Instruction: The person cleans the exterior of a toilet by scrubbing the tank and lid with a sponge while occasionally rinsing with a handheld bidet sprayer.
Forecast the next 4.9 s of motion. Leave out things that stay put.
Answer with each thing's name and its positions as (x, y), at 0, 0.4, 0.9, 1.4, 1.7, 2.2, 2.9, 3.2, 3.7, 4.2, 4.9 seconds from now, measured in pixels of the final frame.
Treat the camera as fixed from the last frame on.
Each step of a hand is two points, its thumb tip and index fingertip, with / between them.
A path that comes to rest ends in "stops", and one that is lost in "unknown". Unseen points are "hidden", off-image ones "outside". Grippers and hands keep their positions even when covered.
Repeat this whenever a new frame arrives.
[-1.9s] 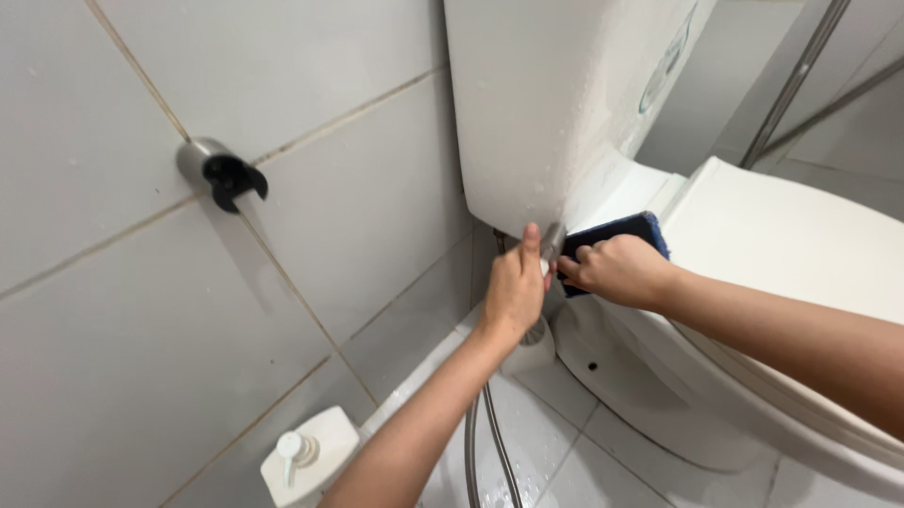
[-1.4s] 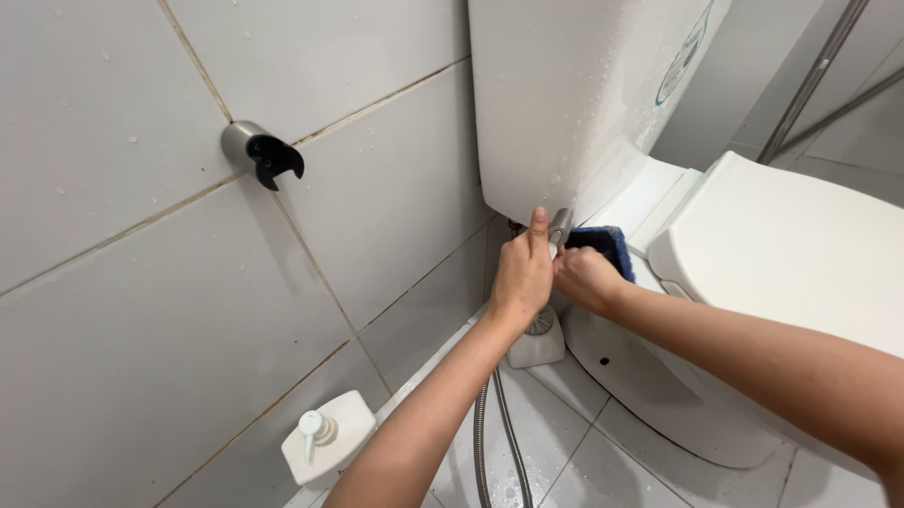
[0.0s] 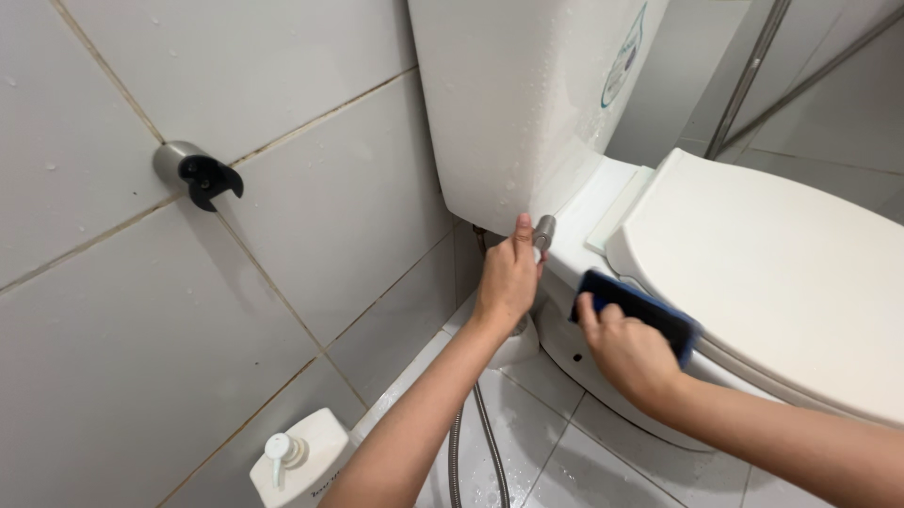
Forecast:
steel handheld bidet sprayer: (542, 240) (544, 229) (554, 240) (555, 242) (568, 243) (588, 231) (582, 218) (601, 216) (592, 203) (588, 206) (603, 224)
blue scrub sponge with black handle: (636, 313) (628, 214) (628, 187) (629, 212) (637, 193) (646, 202) (636, 195) (662, 153) (645, 181) (654, 162) (660, 174)
left hand: (525, 215)/(547, 268) (523, 205)/(548, 259) (533, 216)/(557, 261) (531, 221)/(560, 261) (543, 221)/(563, 272) (566, 212)/(585, 249) (560, 204)/(581, 247) (580, 199)/(601, 245) (570, 187)/(593, 225) (570, 192)/(590, 237) (582, 205)/(596, 256)
right hand: (608, 331)/(585, 291) (594, 204)/(598, 204) (587, 199)/(604, 186) (584, 212)/(602, 200) (591, 193)/(604, 180) (605, 198)/(617, 187) (596, 199)/(600, 190) (623, 154)/(638, 140) (604, 185)/(609, 181) (617, 177)/(629, 163) (628, 161)/(642, 154)

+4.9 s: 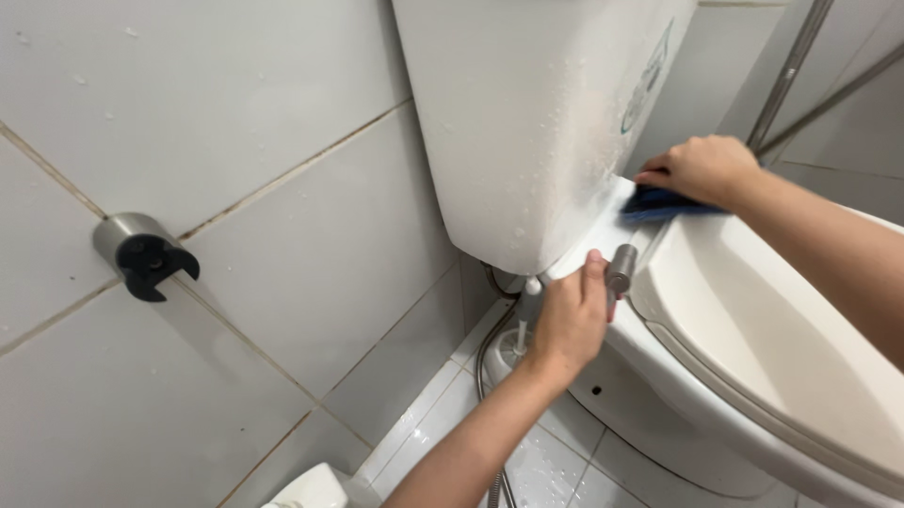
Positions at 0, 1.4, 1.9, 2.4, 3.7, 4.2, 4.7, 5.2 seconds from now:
steel handheld bidet sprayer: (619, 274) (699, 279) (708, 268) (739, 302) (677, 305) (741, 322) outside (828, 327)
blue scrub sponge with black handle: (678, 203) (766, 310) (750, 309) (868, 318) (871, 309) (842, 383) outside (802, 246)
left hand: (594, 254)/(612, 307) (666, 250)/(695, 305) (685, 247)/(711, 300) (715, 265)/(735, 337) (652, 276)/(672, 340) (714, 290)/(735, 357) (903, 337)/(898, 419) (803, 292)/(817, 363)
right hand: (641, 191)/(656, 181) (744, 271)/(752, 263) (730, 264)/(745, 267) (868, 272)/(888, 274) (866, 261)/(878, 267) (826, 351)/(836, 343) outside (792, 204)/(803, 202)

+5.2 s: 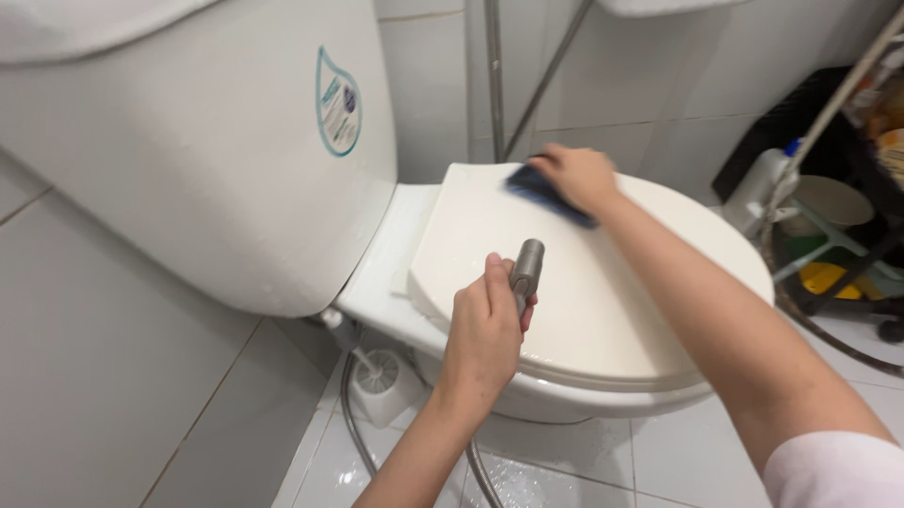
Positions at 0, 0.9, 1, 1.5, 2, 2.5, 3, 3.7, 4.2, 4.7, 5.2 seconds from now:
steel handheld bidet sprayer: (525, 274) (467, 316) (444, 316) (348, 339) (313, 337) (303, 333) (284, 335) (362, 333) (432, 336) (536, 344) (622, 391)
blue scrub sponge with black handle: (551, 193) (562, 281) (521, 262) (489, 317) (496, 374) (420, 334) (386, 315) (454, 325) (511, 349) (663, 356) (690, 386)
left hand: (494, 251)/(534, 305) (430, 291)/(471, 355) (405, 292)/(450, 356) (309, 320)/(362, 371) (274, 317)/(333, 366) (263, 317)/(324, 363) (242, 324)/(306, 366) (323, 316)/(375, 344) (399, 313)/(439, 370) (508, 319)/(532, 379) (602, 366)/(606, 428)
right hand: (529, 160)/(542, 155) (539, 259)/(553, 248) (494, 236)/(513, 229) (451, 354)/(451, 326) (439, 397)/(440, 358) (379, 326)/(401, 318) (341, 285)/(362, 282) (420, 352)/(417, 337) (494, 386)/(463, 356) (648, 372)/(656, 338) (679, 402)/(695, 377)

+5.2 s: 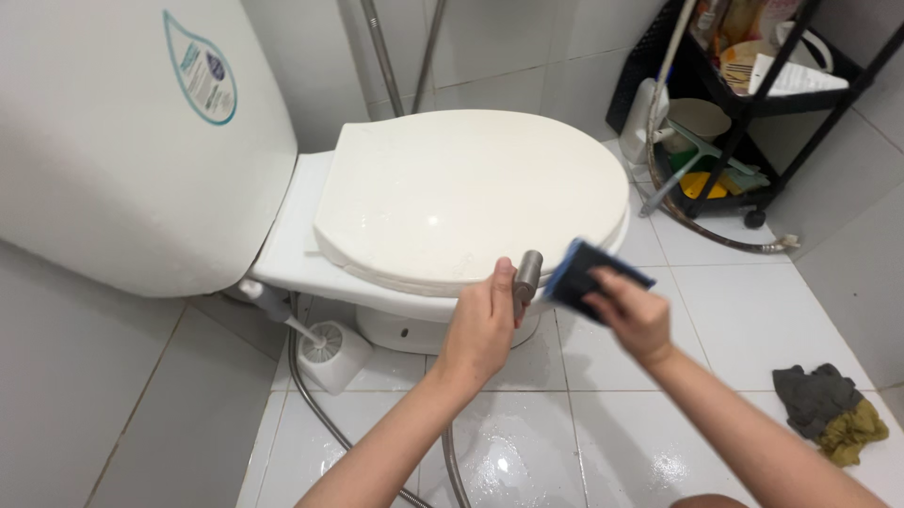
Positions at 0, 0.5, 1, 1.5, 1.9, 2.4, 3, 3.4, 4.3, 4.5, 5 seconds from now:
steel handheld bidet sprayer: (525, 281) (619, 302) (587, 293) (559, 301) (543, 299) (368, 207) (198, 144) (234, 170) (237, 179) (229, 191) (247, 184)
blue scrub sponge with black handle: (593, 282) (625, 264) (626, 272) (628, 276) (596, 252) (459, 68) (181, 24) (237, 85) outside (255, 83) (227, 117)
white toilet lid: (470, 198) (470, 198) (470, 198) (470, 198) (479, 171) (360, 33) (146, 9) outside stops
left hand: (504, 261)/(521, 318) (623, 298)/(605, 328) (593, 295)/(579, 323) (572, 305)/(549, 332) (560, 312)/(536, 331) (372, 225)/(389, 241) (154, 168)/(250, 184) (193, 185)/(255, 182) (206, 196)/(247, 205) (201, 212)/(238, 215) (217, 202)/(257, 203)
right hand: (587, 297)/(595, 273) (637, 242)/(640, 225) (633, 254)/(637, 235) (628, 247)/(634, 232) (611, 199)/(610, 188) outside/(451, 0) outside (246, 40)/(243, 52) outside (258, 53)/(253, 48) (239, 91)/(237, 83)

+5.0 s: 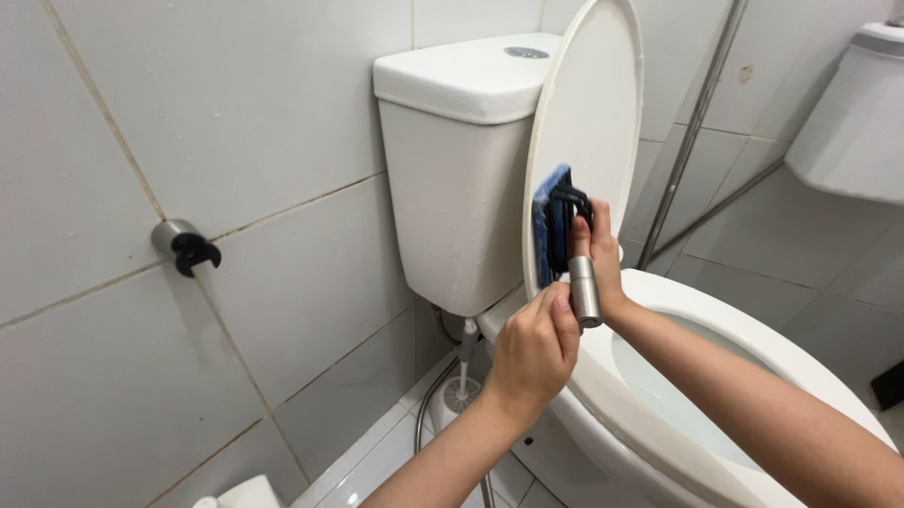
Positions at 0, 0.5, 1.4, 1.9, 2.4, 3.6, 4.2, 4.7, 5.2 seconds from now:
steel handheld bidet sprayer: (583, 294) (577, 297) (563, 301) (562, 303) (567, 302) (585, 292) (573, 268) (571, 283) (574, 323)
blue scrub sponge with black handle: (557, 226) (558, 241) (558, 245) (574, 258) (593, 247) (562, 254) (604, 69) (609, 77) (636, 293)
left hand: (564, 296)/(573, 304) (558, 300)/(568, 312) (538, 298)/(557, 311) (540, 297)/(556, 314) (546, 299)/(561, 318) (564, 289)/(578, 303) (553, 270)/(571, 286) (551, 280)/(566, 298) (557, 311)/(568, 347)
right hand: (579, 216)/(576, 209) (584, 220)/(578, 228) (588, 247)/(586, 238) (590, 263)/(587, 257) (605, 244)/(602, 242) (579, 265)/(580, 250) (636, 37)/(623, 44) (638, 58)/(630, 55) (644, 256)/(646, 266)

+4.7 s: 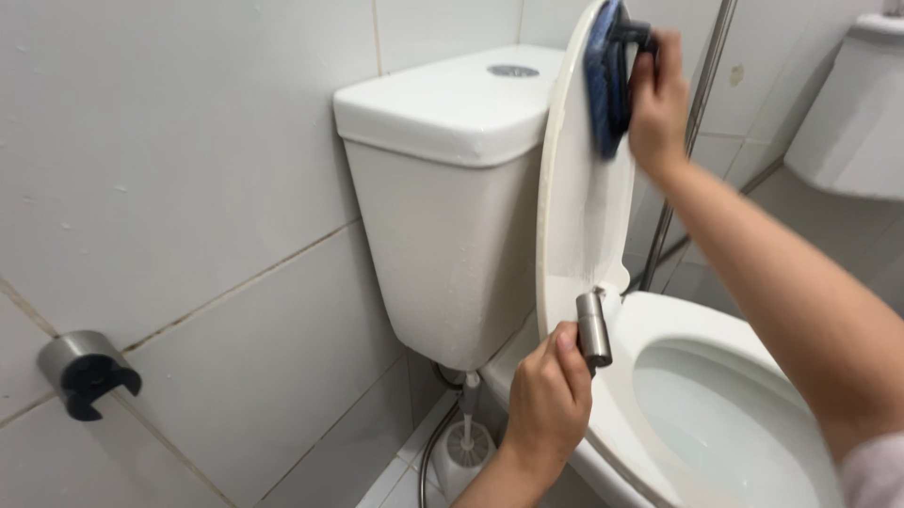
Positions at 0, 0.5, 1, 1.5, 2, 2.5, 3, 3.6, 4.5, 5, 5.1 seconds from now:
steel handheld bidet sprayer: (592, 333) (596, 377) (602, 388) (622, 385) (653, 389) (600, 370) (590, 374) (596, 371) (585, 362) (594, 391) (599, 393)
blue scrub sponge with black handle: (610, 79) (647, 312) (641, 308) (634, 320) (652, 320) (624, 343) (625, 346) (627, 339) (618, 364) (604, 405) (615, 381)
left hand: (569, 333)/(586, 349) (576, 365)/(590, 404) (579, 372)/(597, 413) (598, 369)/(619, 413) (632, 369)/(649, 411) (578, 350)/(599, 404) (567, 354)/(586, 410) (575, 350)/(592, 406) (562, 337)/(581, 400) (574, 364)/(583, 424) (579, 367)/(588, 427)
right hand: (644, 55)/(633, 52) (654, 271)/(656, 282) (662, 275)/(658, 291) (659, 285)/(650, 306) (670, 288)/(664, 301) (647, 313)/(640, 329) (649, 310)/(638, 327) (655, 310)/(641, 327) (655, 332)/(644, 344) (622, 362)/(615, 381) (626, 346)/(620, 361)

